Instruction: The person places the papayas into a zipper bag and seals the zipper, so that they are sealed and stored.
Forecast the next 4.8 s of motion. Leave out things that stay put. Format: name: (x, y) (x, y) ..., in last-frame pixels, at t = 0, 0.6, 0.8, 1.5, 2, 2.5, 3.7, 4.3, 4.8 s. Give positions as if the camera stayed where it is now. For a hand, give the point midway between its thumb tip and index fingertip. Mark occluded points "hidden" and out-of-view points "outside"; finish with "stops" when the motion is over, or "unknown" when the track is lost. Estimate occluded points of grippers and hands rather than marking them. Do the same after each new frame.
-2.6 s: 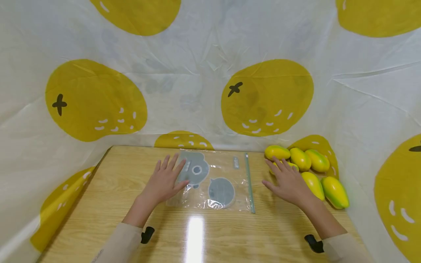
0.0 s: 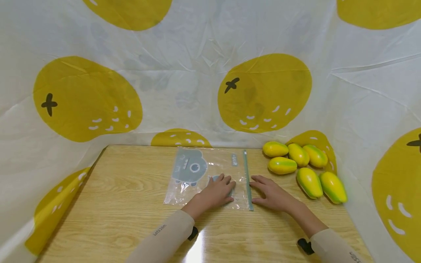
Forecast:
left hand: (239, 193) (239, 194) (239, 193) (240, 186) (245, 181) (248, 180) (245, 181) (246, 182) (241, 182)

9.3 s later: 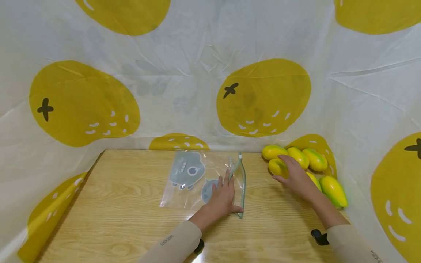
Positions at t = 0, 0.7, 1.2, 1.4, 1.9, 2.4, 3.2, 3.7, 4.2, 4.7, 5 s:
yellow-green papaya: (280, 168) (280, 169) (279, 169) (278, 169) (265, 174) (251, 179) (244, 179) (242, 178) (234, 175) (230, 172) (230, 172)
right hand: (281, 167) (285, 169) (285, 168) (284, 169) (272, 175) (258, 180) (252, 179) (249, 178) (246, 176) stops

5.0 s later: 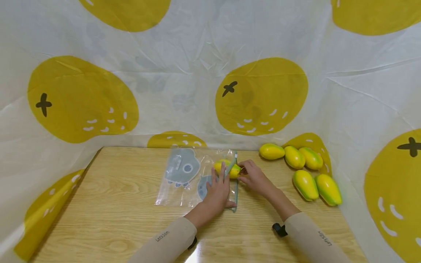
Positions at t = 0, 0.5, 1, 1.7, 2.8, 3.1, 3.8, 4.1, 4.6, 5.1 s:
yellow-green papaya: (227, 169) (222, 164) stops
yellow-green papaya: (305, 185) (305, 185) (305, 185) (305, 185) (300, 184) (297, 186) (281, 181) (263, 175) (252, 172) (246, 172)
right hand: (242, 173) (240, 169) (239, 169) (285, 166) (302, 181) (298, 183) (287, 180) (271, 174) (262, 172) (256, 172)

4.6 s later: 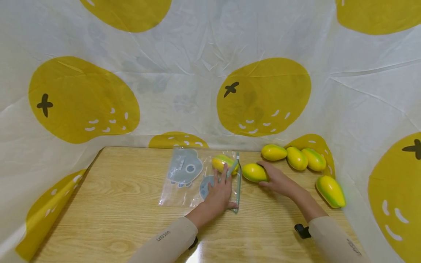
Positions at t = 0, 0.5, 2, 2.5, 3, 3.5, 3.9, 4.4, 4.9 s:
yellow-green papaya: (255, 173) (249, 173) (238, 173) (233, 172) (230, 169) (229, 168) (225, 165) stops
right hand: (263, 173) (258, 173) (250, 175) (246, 175) (243, 173) (244, 173) (242, 170) (241, 169) (258, 172)

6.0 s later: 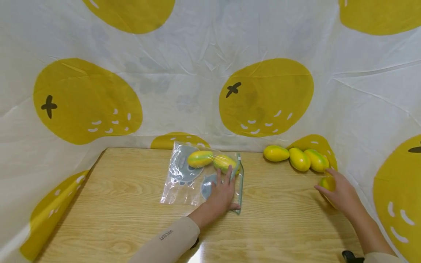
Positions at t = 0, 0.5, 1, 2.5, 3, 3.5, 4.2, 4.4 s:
yellow-green papaya: (328, 186) (328, 187) (324, 190) (298, 181) (273, 175) (256, 174) (249, 175) (247, 173)
right hand: (326, 177) (330, 182) (330, 186) (302, 181) (280, 174) (265, 173) (256, 175) (255, 174)

